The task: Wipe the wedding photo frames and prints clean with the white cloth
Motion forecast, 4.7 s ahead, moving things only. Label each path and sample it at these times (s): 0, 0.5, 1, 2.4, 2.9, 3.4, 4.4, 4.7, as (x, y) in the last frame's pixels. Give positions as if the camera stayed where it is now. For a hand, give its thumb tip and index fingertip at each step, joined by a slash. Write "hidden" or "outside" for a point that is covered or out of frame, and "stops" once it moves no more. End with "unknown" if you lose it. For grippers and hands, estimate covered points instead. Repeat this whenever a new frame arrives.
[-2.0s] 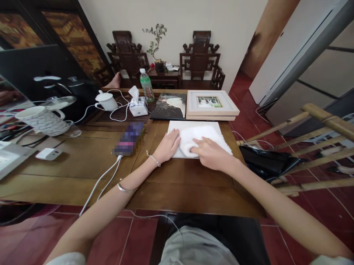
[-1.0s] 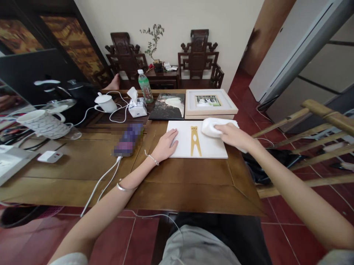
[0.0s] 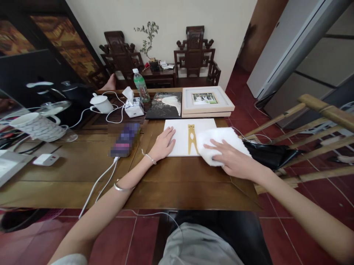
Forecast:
white cloth: (220, 146) (221, 147) (214, 128) (220, 149) (199, 131) (199, 140) (192, 130) (197, 149)
right hand: (226, 161)/(212, 163) (225, 161)/(216, 163) (218, 137)/(207, 137) (229, 162)/(217, 163) (198, 141)/(186, 139) (200, 152)/(186, 150) (191, 140)/(180, 138) (193, 164)/(181, 162)

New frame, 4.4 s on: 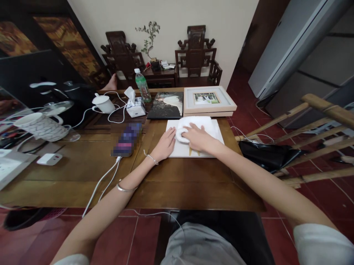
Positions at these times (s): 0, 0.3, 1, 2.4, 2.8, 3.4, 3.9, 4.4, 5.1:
white cloth: (194, 130) (199, 149) (190, 135) (214, 120) (227, 148) (216, 122) (227, 148) (223, 140) (219, 131)
left hand: (175, 139)/(179, 131) (175, 139)/(178, 130) (169, 130)/(173, 125) (175, 139)/(179, 132) stops
right hand: (193, 140)/(182, 138) (195, 163)/(183, 162) (189, 146)/(177, 145) (213, 119)/(207, 117) (233, 155)/(222, 154) (217, 125)/(209, 123) (232, 155)/(221, 155) unknown

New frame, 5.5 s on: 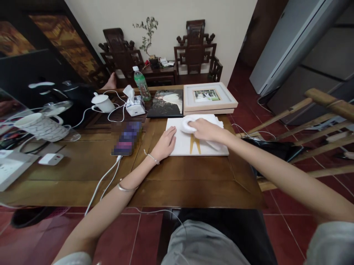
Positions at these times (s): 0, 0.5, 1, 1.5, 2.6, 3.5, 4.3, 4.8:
white cloth: (201, 127) (201, 138) (199, 143) (195, 127) (186, 129) (177, 120) (225, 147) (216, 119)
left hand: (175, 137)/(178, 130) (175, 137)/(178, 130) (175, 137)/(178, 130) (175, 137)/(178, 128) (167, 127)/(172, 122) (175, 136)/(178, 130) stops
right hand: (197, 132)/(190, 132) (198, 148)/(188, 146) (197, 155)/(185, 154) (194, 137)/(186, 135) (184, 140)/(176, 140) (168, 120)/(167, 118) (234, 158)/(224, 159) (216, 120)/(210, 120)

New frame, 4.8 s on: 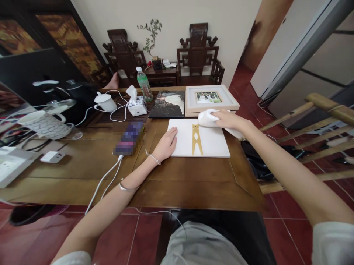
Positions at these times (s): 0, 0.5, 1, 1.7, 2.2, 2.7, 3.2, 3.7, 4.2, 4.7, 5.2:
white cloth: (218, 121) (227, 153) (218, 121) (226, 146) (202, 130) (200, 143) (197, 139) (198, 134) (188, 144) (194, 123) (208, 120)
left hand: (176, 138)/(179, 131) (176, 138)/(180, 131) (176, 138)/(180, 131) (176, 138)/(180, 131) (176, 138)/(180, 131) (176, 138)/(179, 131) (176, 139)/(180, 132) (177, 138)/(180, 131) (168, 128)/(173, 122) (177, 140)/(181, 133) (177, 140)/(181, 133)
right hand: (218, 123)/(211, 122) (239, 165)/(230, 167) (218, 124)/(211, 121) (230, 152)/(220, 152) (197, 140)/(188, 138) (198, 153)/(189, 152) (195, 152)/(185, 151) (198, 141)/(190, 140) (190, 157)/(183, 161) (186, 123)/(183, 124) (202, 118)/(198, 116)

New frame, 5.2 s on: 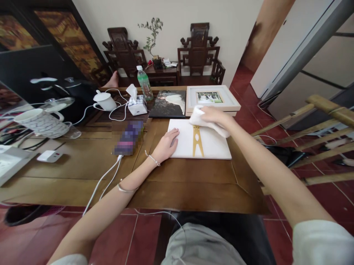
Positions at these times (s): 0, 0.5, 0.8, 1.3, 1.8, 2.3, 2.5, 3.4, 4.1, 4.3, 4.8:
white cloth: (209, 120) (228, 149) (223, 130) (226, 141) (222, 136) (223, 139) (227, 154) (204, 156) (200, 138) (202, 155) (196, 124)
right hand: (203, 118)/(199, 116) (238, 161)/(225, 160) (224, 134)/(217, 133) (231, 149)/(220, 147) (224, 139)/(216, 139) (226, 147)/(217, 147) (236, 165)/(224, 166) (203, 171)/(191, 172) (197, 148)/(188, 148) (199, 170)/(188, 172) (190, 131)/(183, 131)

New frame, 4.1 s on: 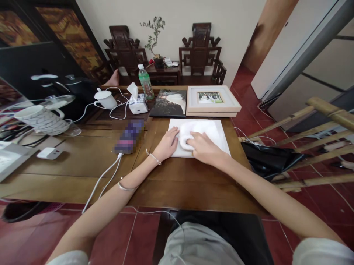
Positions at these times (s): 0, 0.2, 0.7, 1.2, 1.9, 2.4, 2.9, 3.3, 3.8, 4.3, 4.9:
white cloth: (200, 138) (201, 155) (197, 124) (195, 146) (187, 121) (224, 134) (223, 131) (222, 128) (225, 141) (223, 138) (212, 126)
left hand: (177, 138)/(181, 132) (177, 138)/(181, 132) (176, 135)/(180, 129) (173, 130)/(177, 125) (177, 137)/(180, 132) stops
right hand: (197, 148)/(188, 148) (199, 169)/(188, 171) (191, 131)/(184, 131) (200, 158)/(193, 162) (182, 120)/(179, 119) (227, 137)/(219, 138) (225, 135)/(217, 135) (223, 132)/(216, 132) (228, 145)/(218, 145) (226, 146)/(217, 147) (208, 128)/(202, 128)

